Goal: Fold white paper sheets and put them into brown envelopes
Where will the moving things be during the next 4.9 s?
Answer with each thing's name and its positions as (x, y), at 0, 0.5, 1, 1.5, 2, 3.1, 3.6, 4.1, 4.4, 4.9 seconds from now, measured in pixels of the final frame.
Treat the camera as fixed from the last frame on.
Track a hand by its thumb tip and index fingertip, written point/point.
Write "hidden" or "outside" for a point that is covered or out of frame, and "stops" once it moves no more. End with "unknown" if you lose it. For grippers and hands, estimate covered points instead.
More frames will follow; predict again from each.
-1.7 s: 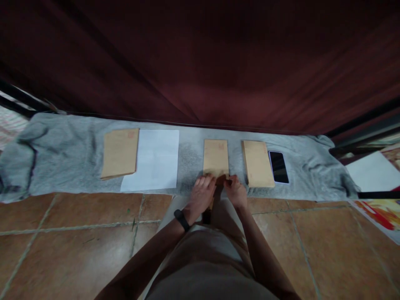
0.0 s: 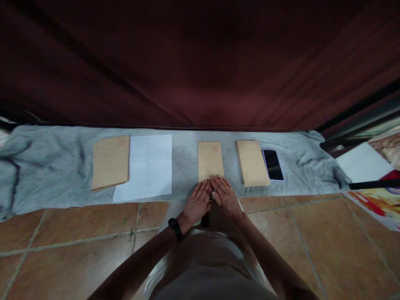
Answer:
left hand: (211, 203)/(212, 187) (213, 202)/(213, 186) (212, 201)/(213, 186) (212, 201)/(213, 186) (209, 194)/(210, 181) (206, 179)/(203, 166) (206, 187)/(206, 174) (207, 186)/(205, 173) (208, 193)/(212, 181) (209, 196)/(214, 183)
right hand: (214, 193)/(210, 181) (215, 180)/(214, 170) (218, 165)/(217, 157) (217, 172)/(216, 162) (216, 196)/(211, 185) (219, 187)/(222, 176) (221, 181)/(223, 173) (217, 183)/(218, 180) (218, 181)/(218, 179) (220, 180)/(219, 178)

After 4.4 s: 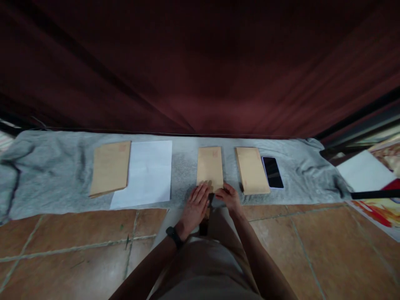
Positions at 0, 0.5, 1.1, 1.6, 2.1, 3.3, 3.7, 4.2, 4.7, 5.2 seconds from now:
brown envelope: (210, 168) (210, 167) (210, 167) (210, 168) (211, 168) (202, 164) (240, 163) (255, 168) stops
left hand: (206, 200)/(211, 188) (208, 204)/(213, 190) (214, 195)/(219, 190) (216, 197)/(219, 196) (207, 199)/(215, 193) (208, 183)/(202, 180) (238, 190)/(231, 184) (250, 188)/(244, 187) (247, 188)/(242, 183) (246, 190)/(244, 183)
right hand: (217, 188)/(218, 187) (220, 187)/(219, 185) (221, 190)/(218, 184) (222, 190)/(220, 188) (222, 188)/(222, 185) (224, 191)/(217, 190) (248, 189)/(242, 191) (268, 187)/(265, 185) stops

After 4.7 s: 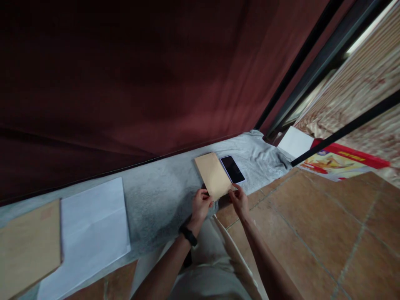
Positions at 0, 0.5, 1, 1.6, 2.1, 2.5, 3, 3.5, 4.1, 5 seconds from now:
white paper sheet: (90, 231) (90, 231) (90, 231) (89, 236) (90, 237) (107, 235) (147, 218) (159, 202) (161, 201) (163, 199)
left hand: (214, 196)/(209, 192) (214, 198)/(211, 192) (197, 210)/(198, 202) (132, 254)/(117, 246) (125, 259)/(132, 241) (149, 246)/(157, 228) (178, 236)/(185, 225) (182, 229)/(185, 223) (171, 227)/(175, 215) (165, 218)/(163, 203)
right hand: (229, 190)/(231, 185) (231, 190)/(232, 185) (235, 191)/(237, 185) (179, 218)/(173, 216) (178, 219)/(172, 218) (178, 219)/(173, 217) (177, 210)/(178, 203) (187, 201)/(187, 198) (189, 204)/(185, 196) (169, 207)/(168, 196)

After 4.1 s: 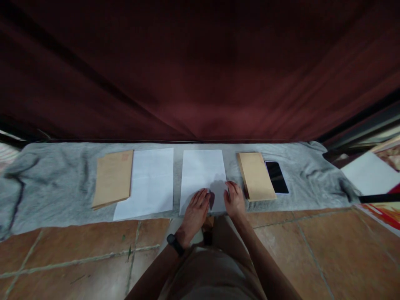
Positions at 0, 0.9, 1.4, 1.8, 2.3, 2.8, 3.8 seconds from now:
left hand: (206, 205)/(211, 196) (202, 195)/(203, 182) (202, 187)/(199, 174) (198, 188)/(194, 175) (198, 188)/(192, 175) (204, 199)/(202, 185) (205, 183)/(203, 171)
right hand: (226, 192)/(224, 183) (207, 187)/(207, 177) (209, 186)/(209, 175) (217, 187)/(218, 175) (222, 188)/(222, 176) (211, 198)/(209, 187) (214, 182)/(213, 172)

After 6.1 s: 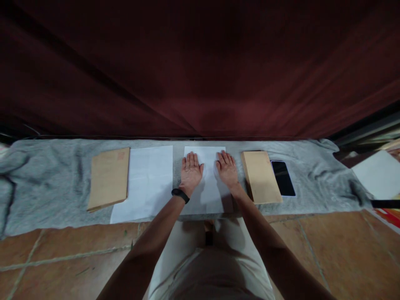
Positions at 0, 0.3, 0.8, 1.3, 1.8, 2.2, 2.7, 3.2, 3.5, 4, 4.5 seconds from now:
left hand: (202, 165)/(196, 155) (202, 166)/(197, 156) (199, 167)/(195, 156) (201, 181)/(199, 168) (206, 206)/(206, 191) (207, 212)/(209, 195) (204, 209)/(208, 197) (196, 211)/(209, 202) (196, 210)/(209, 202) (203, 210)/(207, 195) (199, 205)/(198, 190)
right hand: (218, 163)/(219, 154) (211, 169)/(211, 159) (218, 170)/(218, 161) (217, 180)/(217, 169) (217, 195)/(215, 183) (226, 195)/(227, 183) (213, 199)/(210, 188) (211, 201)/(209, 190) (211, 201)/(209, 189) (211, 201)/(208, 189) (218, 200)/(217, 188)

